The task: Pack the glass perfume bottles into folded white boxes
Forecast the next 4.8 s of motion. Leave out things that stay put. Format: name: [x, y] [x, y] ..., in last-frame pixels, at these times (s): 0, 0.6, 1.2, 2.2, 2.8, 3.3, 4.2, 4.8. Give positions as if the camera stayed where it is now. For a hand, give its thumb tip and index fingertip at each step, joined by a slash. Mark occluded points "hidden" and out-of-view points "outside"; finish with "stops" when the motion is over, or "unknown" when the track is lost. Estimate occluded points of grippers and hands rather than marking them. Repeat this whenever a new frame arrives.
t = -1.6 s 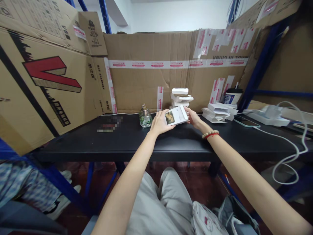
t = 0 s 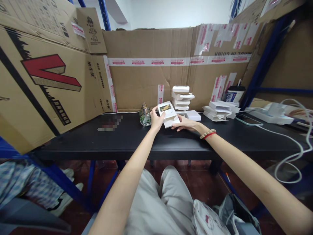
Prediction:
white box with printed picture: [168, 114] [166, 110] [165, 108] [165, 108] [164, 107] [166, 105] [163, 109] [164, 110]
left hand: [163, 113]/[159, 107] [162, 108]/[163, 108] [163, 110]/[158, 106] [161, 107]/[161, 111] [162, 107]/[162, 110] [166, 107]/[165, 109] [166, 106]/[167, 110] [166, 107]/[169, 114]
right hand: [172, 126]/[169, 117] [175, 116]/[172, 105] [175, 116]/[173, 107] [173, 121]/[171, 110] [174, 120]/[171, 110] [173, 119]/[171, 112] [172, 120]/[171, 116] [171, 123]/[170, 118]

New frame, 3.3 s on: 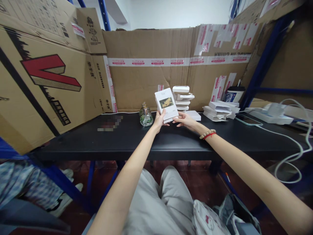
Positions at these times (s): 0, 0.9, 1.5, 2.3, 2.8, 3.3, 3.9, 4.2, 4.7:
white box with printed picture: [166, 105] [163, 109] [163, 110] [164, 109] [167, 112] [168, 115] [167, 115] [167, 114] [164, 110]
left hand: [166, 107]/[165, 109] [166, 106]/[166, 110] [165, 107]/[169, 114] [166, 106]/[169, 115] [166, 109]/[163, 112] [165, 109]/[162, 107] [173, 116]/[161, 106] [173, 119]/[163, 110] [168, 117]/[164, 112]
right hand: [173, 119]/[171, 112] [171, 120]/[171, 116] [170, 123]/[170, 118] [170, 125]/[173, 122] [169, 121]/[172, 108] [170, 119]/[172, 111] [169, 125]/[175, 123] [170, 126]/[174, 125] [171, 124]/[171, 125]

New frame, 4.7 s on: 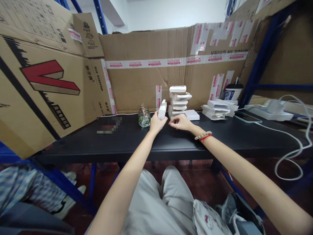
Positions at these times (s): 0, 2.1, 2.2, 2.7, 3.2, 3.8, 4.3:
white folded cardboard insert: [192, 115] [195, 111] [189, 113] [178, 125] stops
left hand: [166, 117]/[162, 112] [173, 122]/[168, 126] [173, 122]/[169, 125] [171, 125]/[173, 111] [171, 127]/[173, 117] [174, 127]/[175, 117] [172, 126]/[174, 113]
right hand: [170, 124]/[170, 126] [208, 96]/[194, 102] [204, 96]/[194, 104] [174, 111]/[176, 120] [173, 116]/[176, 117] [176, 111]/[177, 120] [174, 115]/[174, 119]

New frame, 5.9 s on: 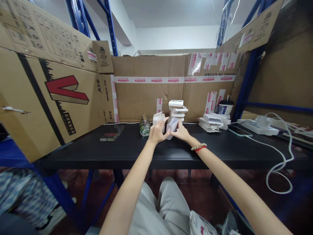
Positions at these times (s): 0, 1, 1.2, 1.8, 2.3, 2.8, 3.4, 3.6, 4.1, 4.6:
white box with printed picture: [158, 120] [161, 123] [162, 123] [164, 123] [164, 122] [164, 123] [168, 120] [167, 124] [164, 125] [164, 127]
white folded cardboard insert: [172, 127] [172, 128] [173, 128] [173, 129] [174, 130] [175, 125] [178, 118] [178, 118] [170, 118] [164, 120]
left hand: [169, 129]/[168, 117] [162, 125]/[159, 116] [162, 126]/[161, 117] [164, 126]/[163, 117] [164, 126]/[163, 117] [165, 127]/[161, 119] [166, 129]/[167, 124] [167, 131]/[168, 124] [165, 129]/[165, 119] [162, 124]/[162, 116]
right hand: [168, 131]/[173, 122] [173, 128]/[175, 115] [174, 128]/[176, 115] [174, 128]/[174, 122] [168, 131]/[177, 123] [170, 126]/[177, 120] [176, 114]/[185, 112] [172, 116]/[182, 113] [167, 121]/[172, 114] [164, 125]/[166, 115]

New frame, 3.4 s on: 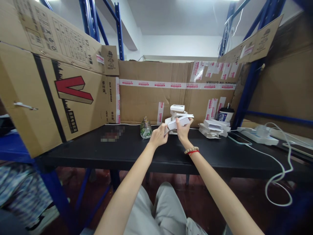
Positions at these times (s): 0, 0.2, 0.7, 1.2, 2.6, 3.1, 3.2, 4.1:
white box with printed picture: [169, 124] [168, 128] [165, 128] stops
white folded cardboard insert: [179, 122] [179, 122] [171, 122] [165, 124] [163, 125] [163, 123] [163, 124] hidden
left hand: [167, 133]/[167, 127] [167, 134]/[168, 128] [166, 132]/[166, 123] [163, 127]/[164, 120] [158, 122]/[160, 125] [156, 123]/[156, 121] [156, 123]/[156, 122] [158, 123]/[159, 121]
right hand: [178, 118]/[186, 117] [174, 120]/[183, 118] [168, 125]/[173, 118] [165, 128]/[167, 119] [163, 129]/[166, 122] [163, 130]/[169, 122] [163, 131]/[169, 124] [164, 130]/[170, 120]

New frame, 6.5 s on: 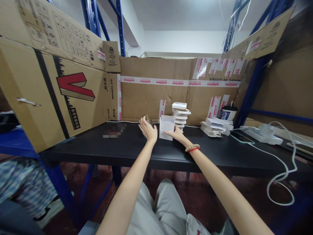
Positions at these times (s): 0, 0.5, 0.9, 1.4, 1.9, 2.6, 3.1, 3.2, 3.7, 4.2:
clear glass perfume bottle: [148, 127] [149, 126] [159, 127] [156, 127] stops
left hand: [154, 125]/[147, 117] [155, 127]/[149, 124] [163, 131]/[161, 127] [160, 132]/[156, 124] [161, 130]/[159, 128] [162, 133]/[160, 129] [158, 131]/[159, 126] [153, 128]/[154, 122] [152, 129]/[147, 123] [152, 129]/[146, 124]
right hand: [164, 131]/[168, 125] [165, 132]/[172, 125] [167, 131]/[174, 124] [167, 131]/[174, 124] [167, 131]/[174, 124] [167, 131]/[173, 125] [167, 131]/[172, 123] [167, 131]/[173, 123] [166, 132]/[171, 123] [170, 126]/[170, 125]

